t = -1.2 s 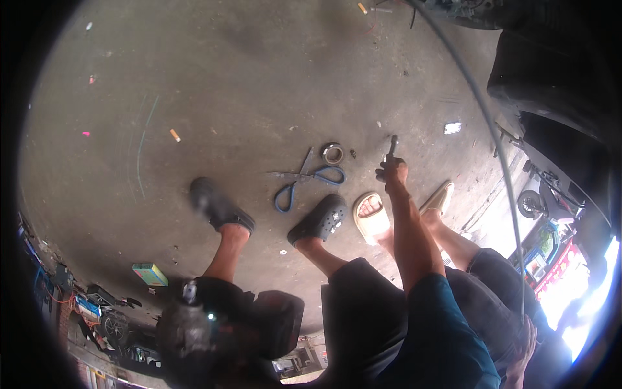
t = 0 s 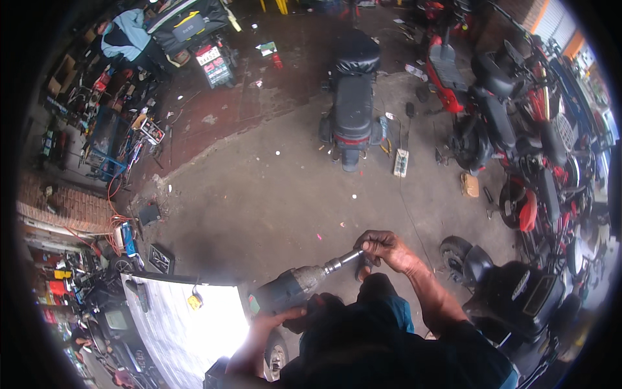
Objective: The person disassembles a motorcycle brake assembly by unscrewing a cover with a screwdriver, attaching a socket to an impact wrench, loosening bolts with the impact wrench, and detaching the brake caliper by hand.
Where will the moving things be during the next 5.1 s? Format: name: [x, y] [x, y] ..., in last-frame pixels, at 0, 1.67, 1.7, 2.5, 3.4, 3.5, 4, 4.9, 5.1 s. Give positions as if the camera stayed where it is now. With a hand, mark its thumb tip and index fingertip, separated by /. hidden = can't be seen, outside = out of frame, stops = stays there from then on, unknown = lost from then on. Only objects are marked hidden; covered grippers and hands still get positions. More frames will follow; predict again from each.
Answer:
cordless impact wrench: [287, 292] [131, 121] [131, 117] [135, 88] [189, 90] [193, 93] [204, 97] stops
long steel socket: [344, 260] [148, 95] [147, 92] [152, 71] [199, 78] [203, 81] [213, 86] stops
left hand: [302, 313]/[298, 293] [141, 122]/[145, 122] [139, 120]/[143, 121] [140, 88]/[140, 88] [185, 89]/[190, 87] [189, 93]/[194, 90] [204, 101]/[207, 99] [208, 98]/[209, 94] [205, 97]/[208, 94]
right hand: [364, 248]/[360, 252] [143, 88]/[145, 93] [143, 87]/[144, 92] [154, 65]/[152, 70] [208, 74]/[203, 77] [211, 77]/[207, 80] [216, 83]/[216, 83] stops

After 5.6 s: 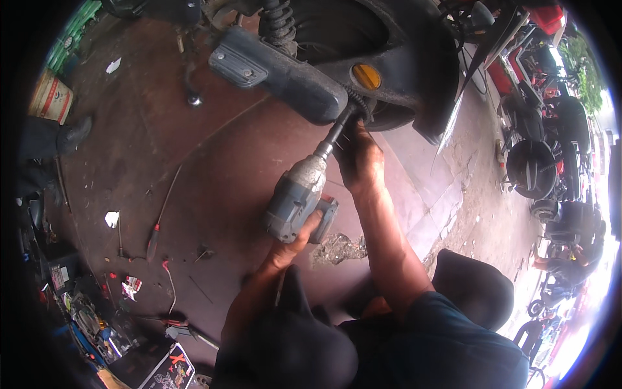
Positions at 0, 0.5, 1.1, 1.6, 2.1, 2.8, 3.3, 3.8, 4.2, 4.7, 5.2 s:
cordless impact wrench: [297, 198] [289, 198] [289, 199] [276, 225] [250, 241] [247, 242] [239, 245] [237, 247] [244, 237] [250, 238] [235, 228]
long steel socket: [335, 131] [330, 131] [333, 134] [319, 158] [289, 173] [292, 174] [286, 178] [282, 181] [293, 174] [298, 176] [292, 175]
left hand: [318, 207]/[319, 191] [314, 209]/[318, 197] [313, 211]/[317, 198] [298, 237]/[301, 217] [277, 254]/[279, 246] [274, 259]/[276, 249] [264, 264]/[267, 248] [264, 268]/[267, 254] [267, 258]/[271, 243] [273, 259]/[279, 244] [284, 241]/[289, 227]
right hand: [358, 122]/[343, 119] [346, 115]/[338, 116] [355, 109]/[345, 102] [352, 110]/[342, 105] [339, 112]/[331, 106] [346, 109]/[339, 102] [350, 108]/[344, 104] [350, 116]/[341, 112] [358, 111]/[346, 110] [358, 104]/[345, 102] [337, 98]/[318, 102]

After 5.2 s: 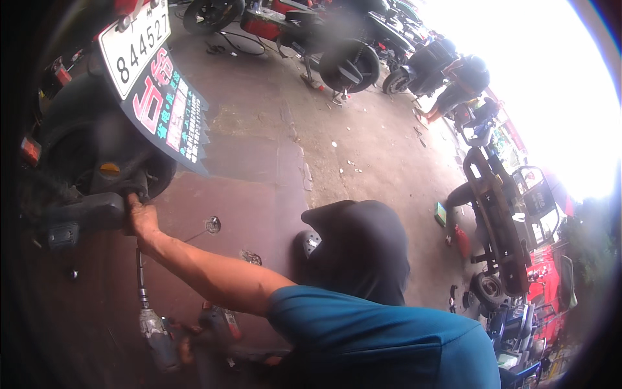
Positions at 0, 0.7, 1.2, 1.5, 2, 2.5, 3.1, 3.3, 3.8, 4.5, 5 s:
cordless impact wrench: [161, 339] [165, 342] [165, 339] [164, 336] [193, 332] [193, 332] [193, 332] [193, 332] [193, 332] [166, 339] [161, 357]
long steel socket: [141, 277] [138, 279] [142, 283] [144, 291] [123, 293] [93, 294] [93, 294] [93, 294] [93, 294] [93, 294] [90, 282]
left hand: [198, 316]/[193, 304] [188, 339]/[181, 324] [187, 338]/[181, 325] [179, 334]/[177, 322] [132, 217]/[91, 194] [126, 206]/[100, 190] [125, 204]/[109, 185] [125, 202]/[110, 184] [124, 234]/[102, 209] [185, 326]/[178, 324] [186, 352]/[183, 340]
right hand: [129, 191]/[127, 204] [136, 191]/[134, 190] [140, 190]/[135, 193] [136, 201]/[131, 203] [137, 194]/[130, 200] [131, 189]/[128, 192] [137, 186]/[131, 186] [138, 185]/[130, 184] [168, 247]/[168, 245] [151, 276]/[146, 265] [122, 258]/[115, 252]

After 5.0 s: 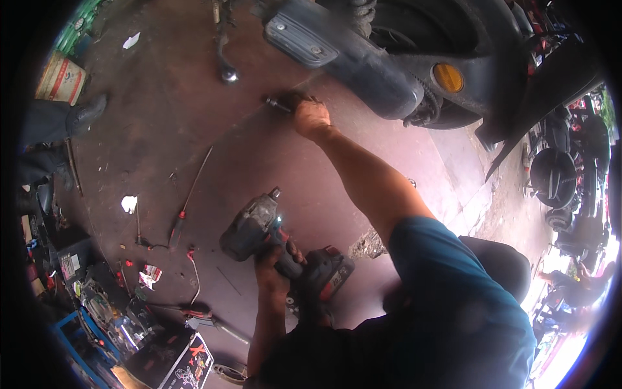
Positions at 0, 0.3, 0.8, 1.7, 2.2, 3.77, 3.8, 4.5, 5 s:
cordless impact wrench: [255, 230] [264, 216] [311, 230] [346, 193] [352, 194] [333, 186] stops
long steel socket: [282, 104] [351, 163] [460, 231] [437, 165] [432, 163] [396, 138] [396, 138] [390, 134] [387, 135]
left hand: [279, 246]/[286, 233] [288, 243]/[292, 224] [324, 256]/[324, 235] [356, 204]/[362, 194] [354, 203]/[360, 188] [349, 199]/[356, 202] stops
right hand: [298, 113]/[295, 100] [348, 149]/[342, 148] [381, 164]/[372, 172] [382, 114]/[370, 109] [377, 113]/[367, 109] [389, 110]/[377, 106] stops

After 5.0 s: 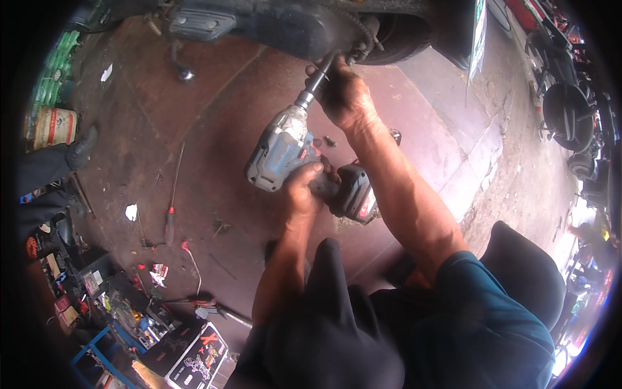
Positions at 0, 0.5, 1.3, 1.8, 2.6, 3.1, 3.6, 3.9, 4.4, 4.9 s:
cordless impact wrench: [281, 152] [260, 172] [218, 180] [208, 175] [199, 178] stops
long steel socket: [316, 81] [299, 103] [243, 131] [233, 133] [223, 138] stops
grey brake caliper: [360, 40] [360, 40] [360, 40] [360, 42] [356, 49] [346, 109] [364, 113] [360, 99] [317, 39] [283, 28]
short dark bolt: hidden hidden [310, 129] [318, 153] stops
left hand: [315, 166]/[326, 161] [290, 189]/[301, 162] [230, 189]/[244, 174] [217, 191]/[210, 192] [313, 128]/[305, 124] [346, 111]/[317, 88] [348, 103]/[354, 93] [309, 98]/[291, 78] [311, 66]/[291, 39] [211, 32]/[269, 26]
right hand: [343, 57]/[326, 58] [340, 58]/[330, 60] [302, 124]/[317, 121] [373, 22]/[348, 35] [368, 35]/[356, 42] [368, 112]/[348, 115] [403, 96]/[362, 97] [389, 65]/[346, 66] [375, 28]/[332, 27] [332, 14]/[283, 27]

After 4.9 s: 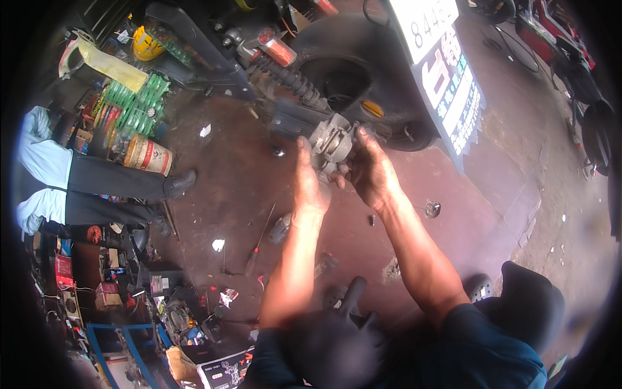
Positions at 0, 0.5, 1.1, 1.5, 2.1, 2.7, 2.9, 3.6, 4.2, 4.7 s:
grey brake caliper: [333, 143] [333, 146] [332, 145] [363, 165] [377, 173] [368, 176] [367, 176] [374, 180] [387, 201] [376, 201]
left hand: [296, 138]/[331, 132] [294, 139]/[327, 132] [292, 136]/[328, 133] [349, 171]/[346, 152] [360, 185]/[356, 159] [352, 185]/[351, 163] [353, 182]/[352, 163] [363, 191]/[357, 169] [375, 212]/[363, 187] [380, 212]/[366, 183]
right hand: [362, 127]/[338, 134] [361, 130]/[341, 137] [361, 135]/[337, 137] [384, 148]/[366, 142] [402, 141]/[375, 142] [388, 144]/[368, 149] [385, 145]/[367, 151] [395, 147]/[373, 152] [393, 174]/[377, 181] [385, 175]/[381, 182]

